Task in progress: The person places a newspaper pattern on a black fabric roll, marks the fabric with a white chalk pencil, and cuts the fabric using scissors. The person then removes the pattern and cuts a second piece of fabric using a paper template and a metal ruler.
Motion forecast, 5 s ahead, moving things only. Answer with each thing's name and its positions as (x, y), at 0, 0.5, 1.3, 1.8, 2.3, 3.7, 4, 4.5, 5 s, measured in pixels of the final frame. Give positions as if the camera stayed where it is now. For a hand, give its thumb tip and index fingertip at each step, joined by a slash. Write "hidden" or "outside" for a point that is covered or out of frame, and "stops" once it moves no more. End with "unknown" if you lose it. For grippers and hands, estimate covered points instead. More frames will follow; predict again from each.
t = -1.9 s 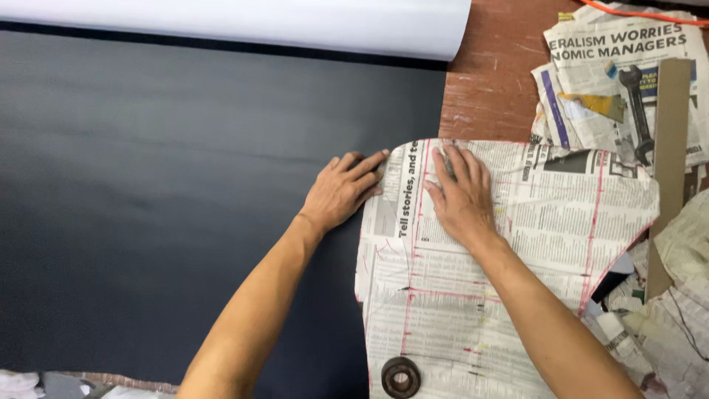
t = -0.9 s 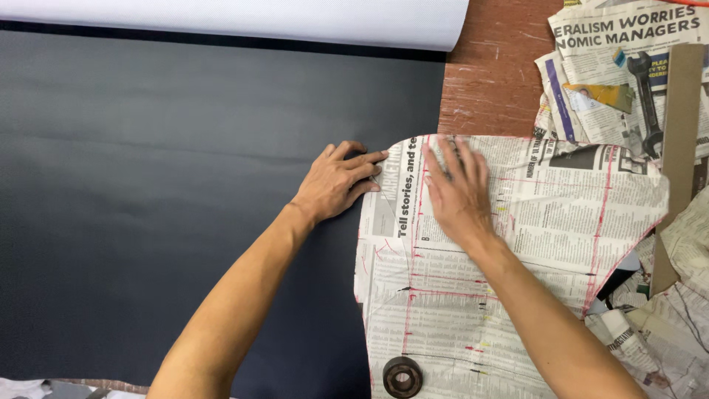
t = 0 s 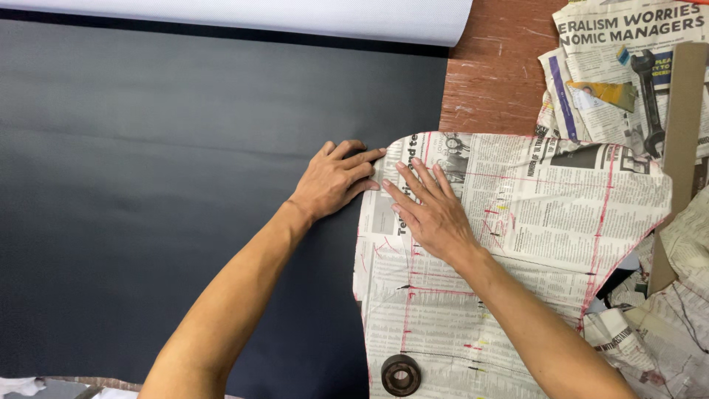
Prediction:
newspaper pattern with red lines: (490, 283) (490, 283) (499, 289) (500, 295) (487, 280) (452, 293) (452, 293) (452, 293) (446, 295)
adjustable wrench with blue and yellow handle: hidden hidden hidden hidden hidden (598, 335) (591, 332) (451, 350) (468, 330)
left hand: (377, 188)/(366, 177) (390, 199)/(381, 186) (406, 214)/(403, 203) (415, 223)/(409, 214) (415, 230)/(418, 222) (408, 222)/(407, 205) (412, 223)/(411, 207) (407, 221)/(412, 205) (398, 221)/(399, 202)
right hand: (394, 211)/(382, 184) (418, 202)/(420, 168) outside outside outside (587, 355)/(597, 349) (569, 338)/(591, 343) (457, 387)/(441, 377) (468, 347)/(452, 339)

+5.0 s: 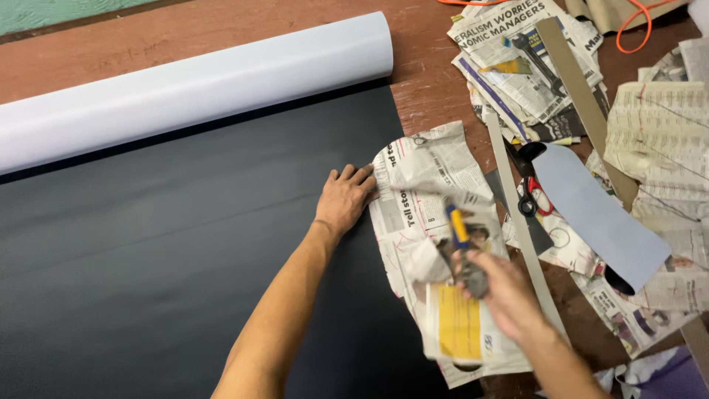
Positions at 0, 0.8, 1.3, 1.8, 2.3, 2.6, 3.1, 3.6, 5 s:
newspaper pattern with red lines: (443, 249) (478, 226) (497, 239) stops
adjustable wrench with blue and yellow handle: (462, 244) (615, 230) (411, 229) (407, 231) (424, 227) (423, 220) (389, 188) (393, 190) (427, 209)
left hand: (376, 194)/(371, 180) (371, 194)/(368, 184) (371, 192)/(369, 182) (368, 191)/(368, 181) (362, 188)/(367, 178) (367, 187)/(366, 177) (366, 187)/(367, 179) (368, 187)/(368, 179) (486, 389)/(472, 351)
right hand: (468, 256)/(455, 260) (634, 236)/(613, 237) (419, 257)/(427, 241) (400, 193)/(389, 190) (417, 212)/(442, 202) (413, 207)/(436, 192) (384, 175)/(407, 149) (389, 173)/(408, 150) (527, 391)/(528, 383)

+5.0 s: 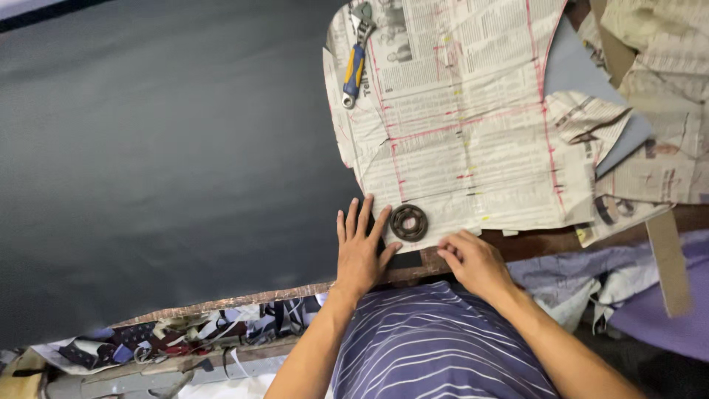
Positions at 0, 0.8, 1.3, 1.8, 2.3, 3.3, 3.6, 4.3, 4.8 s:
newspaper pattern with red lines: (460, 122) (456, 118) (420, 105) (413, 119) (415, 122) (556, 107) stops
long white strip ruler: hidden hidden (517, 177) (517, 177) (519, 115) (413, 257) (387, 264) (453, 256) (453, 256)
cut black fabric piece with grey backing: (587, 89) (587, 89) (587, 89) (587, 89) (587, 89) (587, 89) (587, 89) (580, 104) (479, 109)
left hand: (398, 244)/(387, 206) (501, 245)/(492, 185) (444, 211)/(438, 211) (432, 215)/(422, 210) (444, 215)/(432, 196) (389, 280)/(383, 242) (346, 268)/(356, 246) (432, 242)/(420, 213) (464, 168)/(466, 168)
right hand: (441, 253)/(444, 246) (554, 206)/(557, 195) (540, 181)/(536, 173) (516, 99)/(533, 73) (505, 123)/(504, 113) (420, 256)/(405, 244) (464, 193)/(450, 181) (614, 133)/(620, 130) (495, 222)/(497, 188)

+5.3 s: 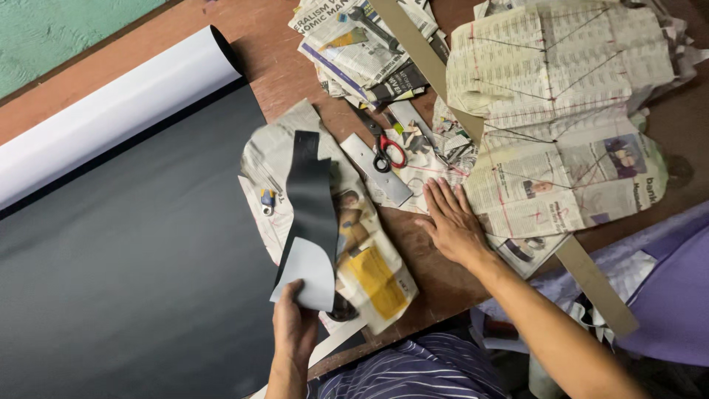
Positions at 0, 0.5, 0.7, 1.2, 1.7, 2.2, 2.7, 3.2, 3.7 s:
newspaper pattern with red lines: (338, 216) (338, 216) (338, 216) (338, 216) (338, 216) (338, 216) (338, 216) (338, 216) (305, 239)
cut black fabric piece with grey backing: (310, 222) (309, 221) (310, 220) (311, 218) (308, 219) (308, 221) (307, 221) (283, 238) (269, 269)
left hand: (297, 282)/(302, 274) (289, 278)/(295, 272) (291, 279)/(295, 272) (290, 278)/(295, 270) (287, 279)/(293, 271) (285, 279)/(292, 272) (285, 282)/(290, 273) (262, 303)/(263, 292) (256, 332)/(252, 319)
right hand: (417, 221)/(426, 183) (427, 208)/(438, 175) (430, 212)/(439, 180) (463, 209)/(482, 175) (474, 220)/(491, 186) (493, 235)/(513, 200) (457, 253)/(478, 211) (365, 232)/(355, 206) (336, 261)/(321, 238)

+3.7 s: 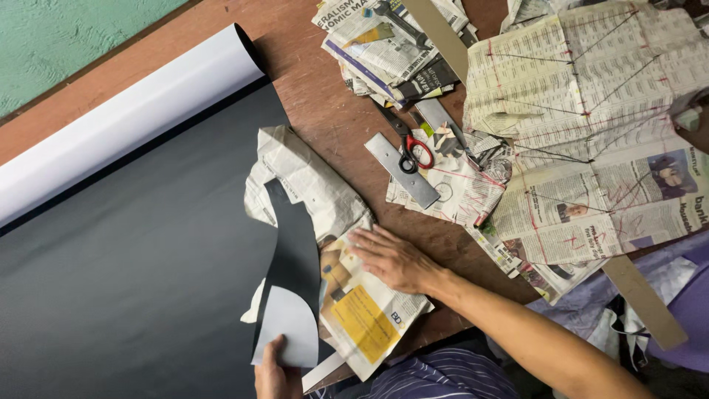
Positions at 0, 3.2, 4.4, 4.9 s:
newspaper pattern with red lines: (336, 249) (337, 237) (337, 237) (334, 232)
cut black fabric piece with grey backing: (291, 272) (287, 283) (464, 177) (446, 176)
yellowed newspaper pattern with black lines: (587, 133) outside (433, 99) (433, 99)
white chalk pencil: hidden (633, 216) (614, 196) (383, 272)
left hand: (279, 337)/(275, 323) (277, 341)/(261, 325) (509, 263)/(488, 208) (352, 336)/(335, 326)
right hand: (362, 267)/(347, 244) outside (637, 172)/(634, 167) (420, 225)/(420, 218)

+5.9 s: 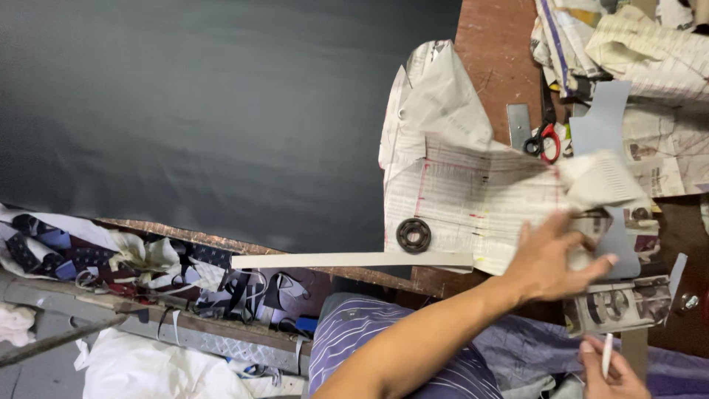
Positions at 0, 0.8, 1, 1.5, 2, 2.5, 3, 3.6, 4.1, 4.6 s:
newspaper pattern with red lines: (476, 177) (489, 165) stops
long white strip ruler: (352, 259) (357, 263) (350, 272) (365, 251) stops
white chalk pencil: (607, 357) (480, 292) (486, 305) (469, 291) (454, 282) (455, 281) (455, 278) (449, 277) (438, 274) (435, 271)
left hand: (611, 268)/(588, 236) (345, 281)/(349, 258) (333, 285)/(349, 258) (381, 270)/(392, 249) (374, 272)/(387, 253) (375, 273)/(385, 253) (377, 269)/(383, 254) (370, 265)/(384, 249) (371, 264)/(382, 253) (374, 261)/(390, 253)
right hand: (583, 346)/(584, 341) (456, 281)/(451, 260) (461, 294)/(454, 280) (443, 293)/(436, 265) (434, 289)/(423, 264) (434, 288)/(422, 266) (430, 284)/(422, 265) (430, 284)/(420, 265) (432, 282)/(423, 262) (443, 286)/(428, 269)

